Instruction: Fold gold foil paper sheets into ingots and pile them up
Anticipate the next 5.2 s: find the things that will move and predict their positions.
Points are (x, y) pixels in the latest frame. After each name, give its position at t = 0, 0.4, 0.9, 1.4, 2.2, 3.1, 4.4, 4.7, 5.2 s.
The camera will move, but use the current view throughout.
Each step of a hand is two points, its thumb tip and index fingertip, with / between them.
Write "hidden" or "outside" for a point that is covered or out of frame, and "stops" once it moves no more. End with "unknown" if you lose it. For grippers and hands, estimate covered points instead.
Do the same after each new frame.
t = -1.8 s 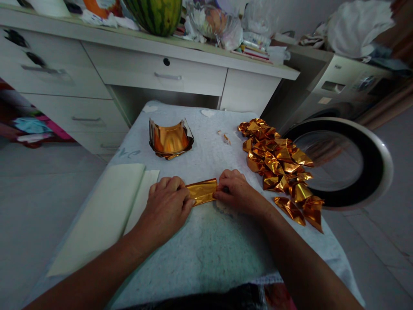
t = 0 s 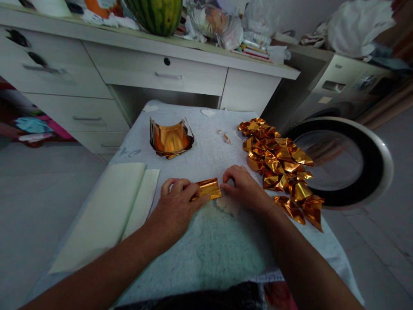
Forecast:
left hand: (197, 202)/(209, 200) (197, 202)/(207, 199) (196, 206)/(199, 208) (192, 201)/(191, 205) (189, 203)/(188, 203) (188, 203)/(189, 205) (191, 202)/(190, 204) (190, 201)/(190, 193) (190, 200)/(194, 181)
right hand: (223, 184)/(225, 184) (222, 195)/(215, 198) (211, 192)/(210, 197) (198, 198)/(207, 193) (199, 197)/(210, 193) (226, 191)/(231, 185) (218, 193)/(218, 183) (218, 194)/(218, 183) (225, 191)/(222, 191)

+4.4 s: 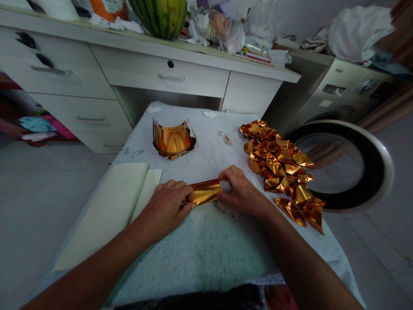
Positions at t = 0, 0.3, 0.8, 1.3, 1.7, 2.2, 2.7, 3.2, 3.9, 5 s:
gold foil paper sheet: (205, 192) (204, 193) (205, 191) (205, 187) (200, 197) (200, 196) (198, 195) (201, 189) (192, 191) (203, 190)
left hand: (193, 203)/(191, 205) (191, 202)/(191, 194) (192, 201)/(196, 182) (191, 188)/(190, 178) (191, 184)/(185, 170) (191, 183)/(187, 172) (187, 179)/(185, 170) (193, 194)/(199, 189) (204, 193)/(195, 198) (192, 186)/(189, 179)
right hand: (219, 194)/(219, 184) (219, 195)/(219, 184) (226, 192)/(223, 193) (218, 189)/(220, 190) (215, 186)/(220, 188) (215, 184)/(218, 185) (215, 188)/(218, 185) (212, 185)/(217, 182) (211, 202)/(196, 185) (214, 184)/(219, 182)

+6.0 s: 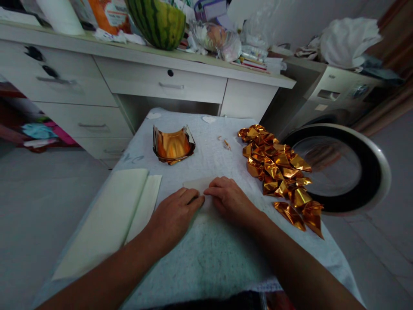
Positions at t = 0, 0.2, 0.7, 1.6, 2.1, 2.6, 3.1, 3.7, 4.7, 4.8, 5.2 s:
left hand: (195, 206)/(203, 205) (191, 205)/(199, 207) (190, 204)/(201, 203) (196, 202)/(194, 206) (192, 200)/(193, 200) (190, 196)/(186, 186) (189, 197)/(190, 186) (190, 197)/(187, 186) (190, 197)/(191, 186) (189, 197)/(191, 180) (189, 195)/(191, 181)
right hand: (213, 197)/(202, 197) (214, 202)/(206, 198) (216, 217)/(211, 207) (215, 198)/(214, 199) (212, 195)/(213, 198) stops

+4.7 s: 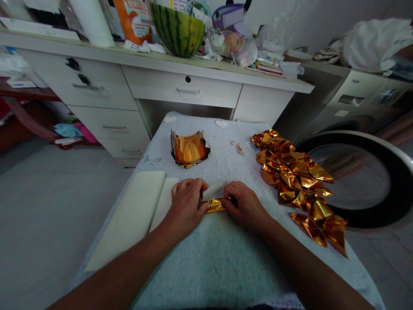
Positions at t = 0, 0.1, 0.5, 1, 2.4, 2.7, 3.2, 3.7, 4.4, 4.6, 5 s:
left hand: (204, 202)/(206, 191) (203, 201)/(206, 185) (203, 199)/(206, 185) (203, 198)/(207, 182) (203, 198)/(204, 177) (202, 199)/(206, 178) (200, 200)/(207, 173) (201, 199)/(202, 172) (200, 197)/(201, 173) (201, 198)/(202, 174) (204, 199)/(209, 198)

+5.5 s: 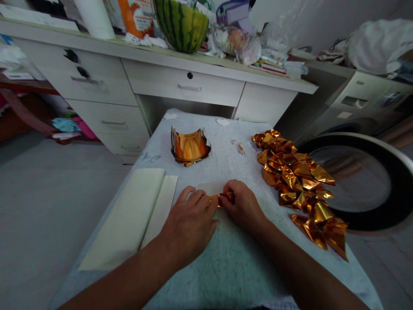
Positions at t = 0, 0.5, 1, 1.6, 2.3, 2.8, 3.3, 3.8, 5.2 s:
left hand: (215, 217)/(217, 206) (218, 231)/(217, 205) (216, 230)/(221, 208) (214, 230)/(220, 209) (213, 228)/(219, 206) (207, 229)/(205, 212) (206, 228)/(206, 213) (206, 226)/(205, 222) (201, 202)/(199, 201)
right hand: (223, 197)/(225, 197) (229, 195)/(226, 189) (230, 195)/(226, 189) (230, 196)/(226, 189) (220, 200)/(217, 205) (216, 201)/(216, 201) (216, 204)/(218, 185) (235, 202)/(238, 175) (233, 197)/(235, 197)

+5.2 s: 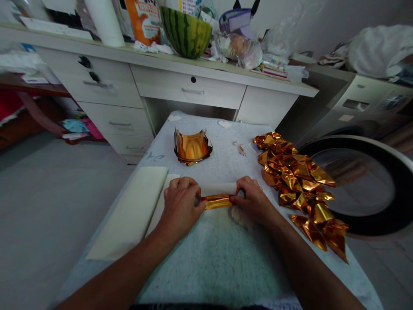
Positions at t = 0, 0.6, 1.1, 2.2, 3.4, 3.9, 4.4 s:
gold foil paper sheet: (216, 195) (220, 195) (225, 200) (224, 190) (225, 190) (225, 200) (225, 200)
left hand: (202, 200)/(200, 199) (207, 201)/(210, 203) (215, 205)/(215, 209) (209, 194)/(209, 192) (212, 199)/(213, 199) (215, 205)/(219, 207) (218, 204)/(219, 203)
right hand: (234, 197)/(235, 196) (233, 197)/(235, 195) (236, 197)/(235, 195) (236, 199)/(231, 191) (233, 195)/(232, 180) (230, 201)/(222, 197) (228, 200)/(229, 203)

